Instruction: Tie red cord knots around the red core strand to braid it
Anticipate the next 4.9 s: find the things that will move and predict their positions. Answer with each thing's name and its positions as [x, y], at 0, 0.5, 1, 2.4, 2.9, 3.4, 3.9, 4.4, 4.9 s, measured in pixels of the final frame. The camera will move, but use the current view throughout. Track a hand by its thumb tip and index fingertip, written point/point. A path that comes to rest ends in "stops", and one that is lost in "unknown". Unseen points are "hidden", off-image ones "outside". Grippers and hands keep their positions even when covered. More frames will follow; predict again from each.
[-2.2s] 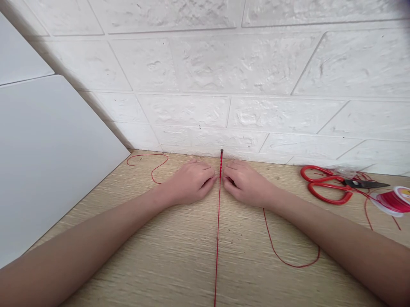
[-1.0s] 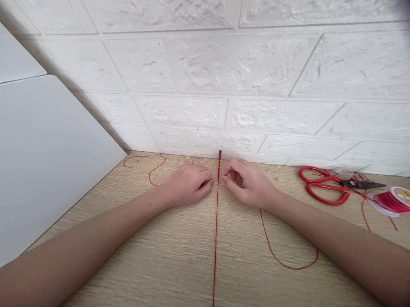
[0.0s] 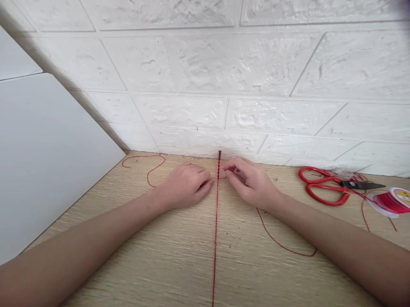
left hand: [212, 182]/[203, 187] [212, 184]/[201, 189] [214, 199]/[202, 203] [210, 181]/[209, 183] [208, 179]/[206, 181] [206, 178]/[205, 181] [206, 180]/[206, 182] [208, 182]/[208, 185] [211, 182]/[208, 185]
right hand: [229, 174]/[223, 172] [230, 172]/[222, 167] [228, 187]/[215, 183] [220, 268]/[250, 260] unknown

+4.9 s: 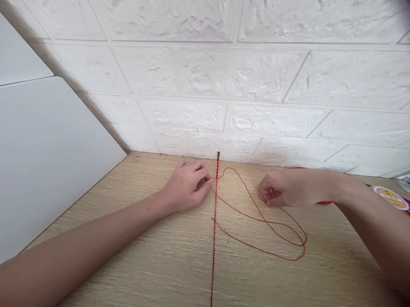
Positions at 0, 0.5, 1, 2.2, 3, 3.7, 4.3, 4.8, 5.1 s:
left hand: [211, 181]/[208, 184] [212, 182]/[208, 184] [211, 182]/[207, 184] [212, 182]/[207, 186] [212, 185]/[209, 188] [214, 192]/[213, 191] [206, 162]/[202, 168] [193, 143]/[189, 146] [185, 148]/[184, 149]
right hand: [276, 201]/[280, 204] [246, 188]/[251, 188] [249, 230]/[250, 230] [228, 222]/[228, 220] [216, 231]/[219, 208] [217, 223]/[216, 198] [217, 225]/[216, 198] [218, 224]/[217, 197] [219, 218]/[221, 196]

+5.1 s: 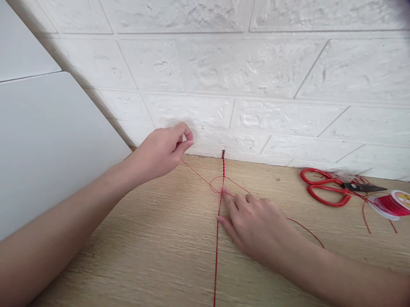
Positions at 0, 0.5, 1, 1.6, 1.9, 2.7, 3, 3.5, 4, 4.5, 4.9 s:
left hand: [190, 145]/[188, 146] [163, 177]/[164, 173] [215, 189]/[209, 187] [208, 192]/[204, 187] [212, 196]/[206, 189] [210, 195]/[209, 193] [210, 193]/[207, 195] [209, 192]/[204, 191] [206, 181]/[203, 181] [206, 183]/[204, 183] [203, 181]/[201, 184]
right hand: [223, 217]/[225, 195] [226, 212]/[230, 212] [236, 190]/[225, 176] [241, 192]/[224, 177] [241, 197]/[227, 178] [239, 198]/[239, 198] [238, 197]/[236, 196] [238, 198]/[238, 197] [234, 196]/[237, 195] [237, 192]/[239, 192] [240, 189]/[242, 193]

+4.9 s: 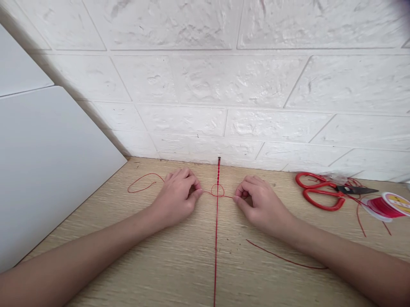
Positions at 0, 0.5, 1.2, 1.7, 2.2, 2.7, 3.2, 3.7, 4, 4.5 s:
left hand: [201, 190]/[198, 193] [203, 190]/[201, 192] [203, 186]/[199, 189] [198, 184]/[194, 187] [213, 188]/[212, 186] [212, 187]/[213, 190] [212, 187]/[205, 196] stops
right hand: [238, 196]/[240, 200] [236, 193]/[238, 197] [238, 189]/[239, 193] [241, 187]/[243, 191] [228, 190]/[222, 180] [223, 187]/[224, 188] [223, 187]/[228, 194] stops

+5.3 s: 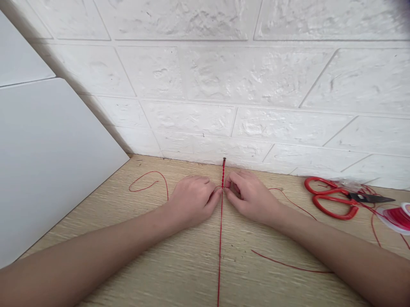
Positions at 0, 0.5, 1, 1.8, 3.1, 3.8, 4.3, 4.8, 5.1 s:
left hand: [220, 192]/[210, 198] [220, 191]/[211, 198] [221, 192]/[211, 198] [220, 192]/[210, 198] [221, 191]/[210, 199] [219, 190]/[211, 197] [220, 193]/[210, 197] [200, 214]/[190, 222] [200, 214]/[189, 223]
right hand: [229, 191]/[232, 193] [228, 191]/[232, 194] [229, 190]/[234, 192] [228, 190]/[236, 197] [227, 191]/[236, 197] [226, 188]/[235, 198] [224, 185]/[230, 196] [240, 226]/[246, 233] [246, 218]/[257, 236]

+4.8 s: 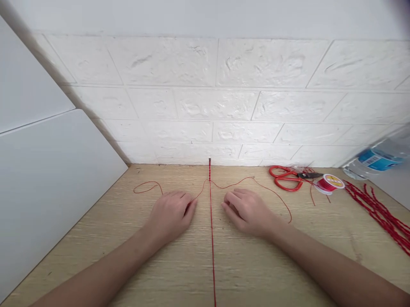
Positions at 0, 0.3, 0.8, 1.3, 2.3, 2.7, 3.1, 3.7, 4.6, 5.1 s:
left hand: [195, 202]/[188, 210] [195, 202]/[187, 211] [194, 203]/[186, 214] [194, 205]/[185, 217] [151, 194]/[146, 199] [181, 220]/[178, 229] [176, 223]/[175, 220] [256, 215]/[251, 215] [206, 185]/[209, 185] [205, 184]/[209, 185]
right hand: [224, 204]/[229, 210] [229, 199]/[238, 212] [226, 196]/[236, 211] [227, 199]/[236, 211] [248, 216]/[250, 222] [249, 208]/[250, 213] [248, 208]/[250, 213] [257, 191]/[260, 197] [223, 199]/[215, 196] [221, 206]/[214, 203]

